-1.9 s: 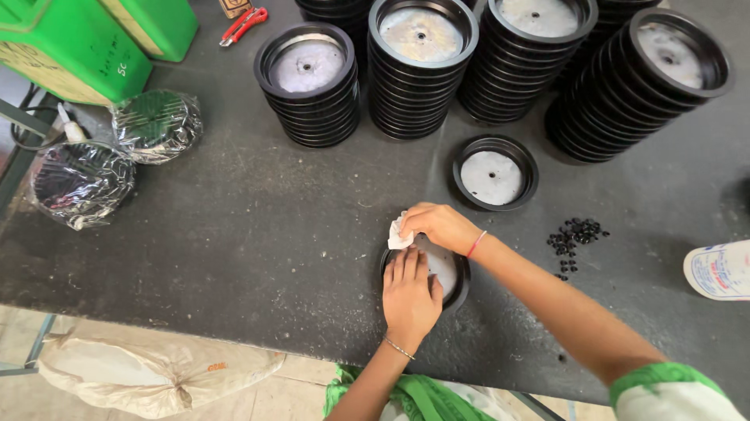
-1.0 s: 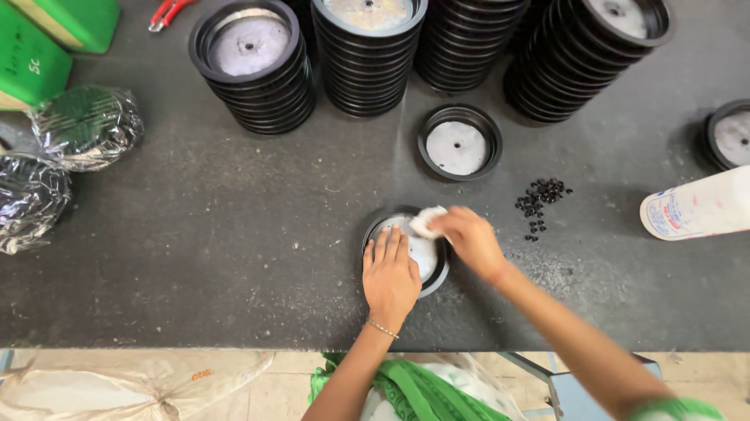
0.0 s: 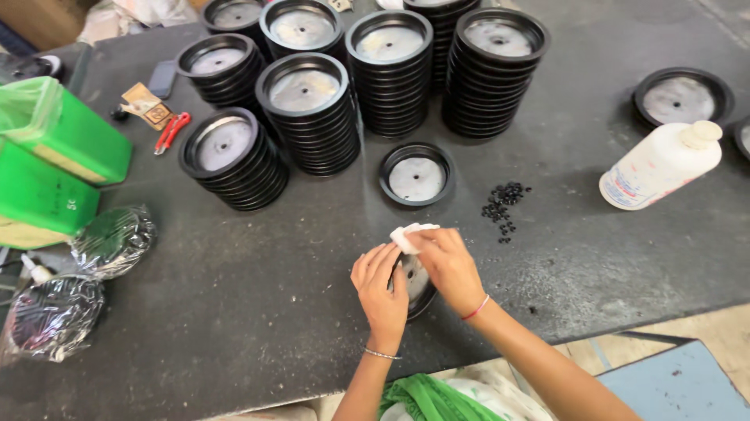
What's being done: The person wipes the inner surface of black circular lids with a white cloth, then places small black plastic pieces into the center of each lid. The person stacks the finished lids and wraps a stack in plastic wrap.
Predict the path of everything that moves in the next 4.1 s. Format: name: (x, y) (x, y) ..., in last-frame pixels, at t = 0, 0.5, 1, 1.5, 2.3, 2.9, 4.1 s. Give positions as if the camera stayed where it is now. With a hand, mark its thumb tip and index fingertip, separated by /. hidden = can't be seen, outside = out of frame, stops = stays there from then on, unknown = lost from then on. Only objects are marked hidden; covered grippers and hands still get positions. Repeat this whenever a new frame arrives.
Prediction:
black round lid with metal inner plate: (408, 278) (404, 282) (377, 265) (376, 250) (396, 289) (375, 288) (382, 283)
white cloth: (411, 236) (422, 254) (418, 279) (411, 315) (595, 215) stops
small black plastic piece: hidden hidden hidden hidden (508, 238) (507, 249) (378, 282)
left hand: (397, 265)/(399, 246) (401, 285)/(387, 258) (353, 258)/(347, 245) (341, 259)/(338, 254) (370, 304)/(374, 280) (333, 309)/(326, 288) (354, 295)/(334, 281)
right hand: (420, 256)/(411, 235) (434, 267)/(427, 247) (416, 265)/(410, 265) (411, 302)/(404, 304) (509, 244)/(510, 238) (512, 254)/(513, 247) (387, 286)/(378, 278)

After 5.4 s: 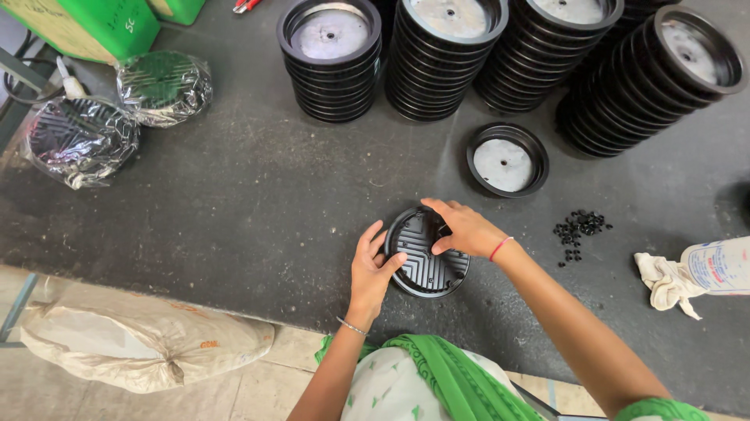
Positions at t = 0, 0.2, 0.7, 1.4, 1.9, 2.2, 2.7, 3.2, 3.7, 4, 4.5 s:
black round lid with metal inner plate: (427, 250) (429, 247) (432, 247) (359, 22) (327, 15) (333, 20) stops
black round lid with metal inner plate: (506, 161) (506, 161) (506, 161) (506, 161) (506, 161) (506, 161) (507, 162) (466, 236) stops
white cloth: (666, 282) (666, 282) (666, 282) (666, 282) (666, 282) (666, 282) (666, 282) (655, 273) (529, 233) (497, 211) (505, 222)
left hand: (404, 256)/(382, 223) (408, 252)/(389, 214) (417, 252)/(398, 213) (349, 82)/(354, 60) (322, 60)/(339, 42) (348, 68)/(362, 33) (488, 192)/(496, 188) (418, 243)/(436, 240) (489, 247)/(468, 210) stops
right hand: (438, 254)/(424, 201) (439, 253)/(431, 198) (444, 253)/(437, 196) (500, 281)/(501, 251) (492, 293)/(491, 268) (487, 292)/(483, 271) (501, 315)/(499, 294) (659, 289)/(662, 270) (539, 248)/(535, 235) (506, 224)/(501, 216) (516, 239)/(507, 226)

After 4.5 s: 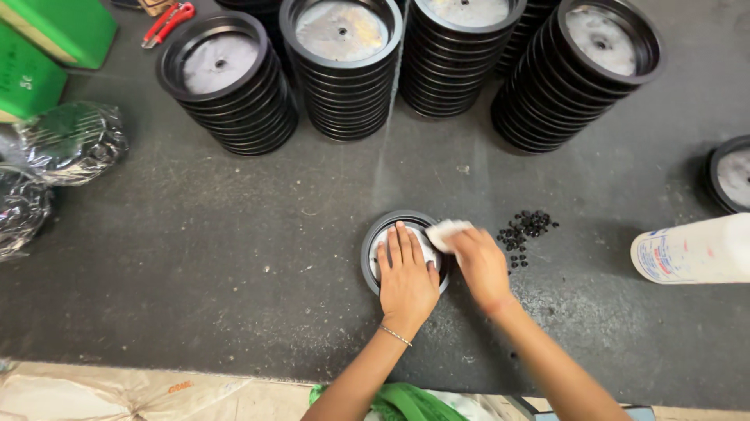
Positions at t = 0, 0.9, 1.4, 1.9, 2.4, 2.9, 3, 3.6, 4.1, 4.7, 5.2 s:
black round lid with metal inner plate: (404, 253) (405, 252) (405, 255) (405, 253) (406, 254) (410, 250) (410, 250) (413, 254) (415, 256) (422, 270) (415, 284)
white cloth: (446, 234) (449, 237) (480, 280) (396, 206) (363, 268) (362, 270) (363, 270) (450, 248) (384, 308) (614, 279) (624, 292)
left hand: (431, 265)/(408, 231) (429, 265)/(408, 229) (454, 267)/(420, 234) (454, 274)/(436, 237) (461, 275)/(432, 237) (355, 227)/(351, 217) (375, 224)/(368, 211) (383, 230)/(379, 213) (381, 241)/(377, 226) (415, 316)/(422, 294) (379, 272)/(381, 260)
right hand: (457, 252)/(446, 240) (459, 251)/(453, 243) (481, 287)/(483, 277) (404, 213)/(396, 205) (373, 275)/(364, 266) (372, 275)/(363, 272) (375, 277)/(363, 272) (459, 264)/(448, 252) (389, 316)/(386, 304) (586, 293)/(603, 275) (518, 264)/(520, 259)

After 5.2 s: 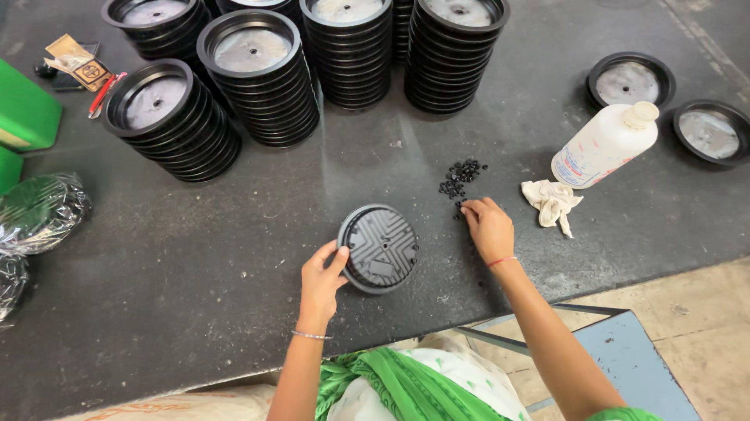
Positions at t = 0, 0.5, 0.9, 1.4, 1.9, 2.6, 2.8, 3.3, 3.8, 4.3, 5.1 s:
small black plastic piece: (458, 215) (458, 218) (463, 226) (401, 241) (377, 248) (381, 246) (388, 242) (392, 245) (395, 239) (398, 243) (390, 236)
left hand: (345, 248)/(346, 240) (336, 258)/(336, 251) (338, 258)/(339, 251) (340, 258)/(341, 250) (342, 259)/(343, 250) (344, 258)/(344, 246) (352, 258)/(343, 240) (364, 256)/(349, 231) (366, 245)/(353, 222) (367, 249)/(355, 225) (358, 245)/(350, 227)
right hand: (463, 209)/(465, 206) (461, 222)/(461, 216) (465, 230)/(467, 221) (410, 245)/(407, 235) (381, 252)/(378, 244) (399, 231)/(397, 205) (393, 244)/(382, 196) (396, 245)/(374, 195) (396, 241)/(384, 192) (401, 246)/(385, 194) (407, 242)/(397, 232)

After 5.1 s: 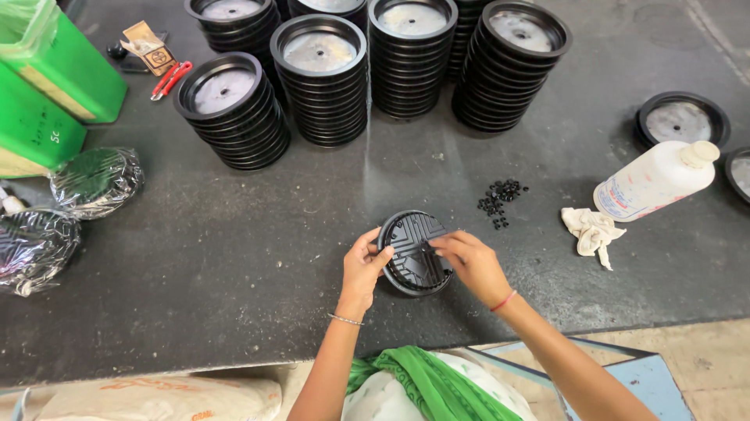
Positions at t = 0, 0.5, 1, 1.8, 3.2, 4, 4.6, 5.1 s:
black round lid with metal inner plate: (415, 251) (413, 252) (415, 252) (417, 251) (334, 158) (217, 80) stops
plastic-wrapped black lids: (96, 181) (96, 181) (96, 181) (96, 181) (96, 181) (96, 181) (94, 179) (159, 189)
left hand: (392, 250)/(385, 232) (391, 249)/(383, 231) (392, 250)/(383, 232) (395, 249)/(386, 229) (321, 195)/(310, 179) (231, 118)/(233, 90) (107, 170)/(43, 163) (115, 154)/(107, 166)
right hand: (443, 254)/(434, 243) (433, 253)/(427, 245) (430, 255)/(431, 247) (449, 230)/(452, 210) (445, 243)/(456, 206) (422, 270)/(429, 245) (349, 277)/(343, 269) (286, 285)/(280, 277)

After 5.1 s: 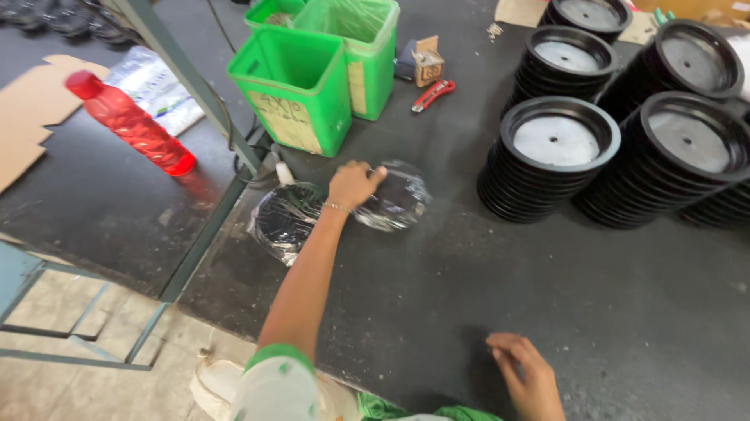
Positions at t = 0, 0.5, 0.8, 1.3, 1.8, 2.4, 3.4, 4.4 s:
plastic-wrapped black lids: (390, 195) (531, 332) (543, 346) (510, 350) (502, 341) (515, 355) (504, 337) (491, 342)
left hand: (396, 163)/(373, 166) (516, 318)/(507, 289) (536, 346)/(516, 307) (524, 357)/(522, 330) (491, 332)/(489, 329) (536, 356)/(535, 351) (554, 352)/(550, 347) (468, 285)/(469, 288)
right hand: (497, 352)/(492, 340) (597, 360)/(578, 349) (617, 382)/(602, 350) (543, 365)/(535, 336) (547, 353)/(546, 345) (548, 368)/(549, 354) (568, 388)/(562, 342) (555, 365)/(550, 357)

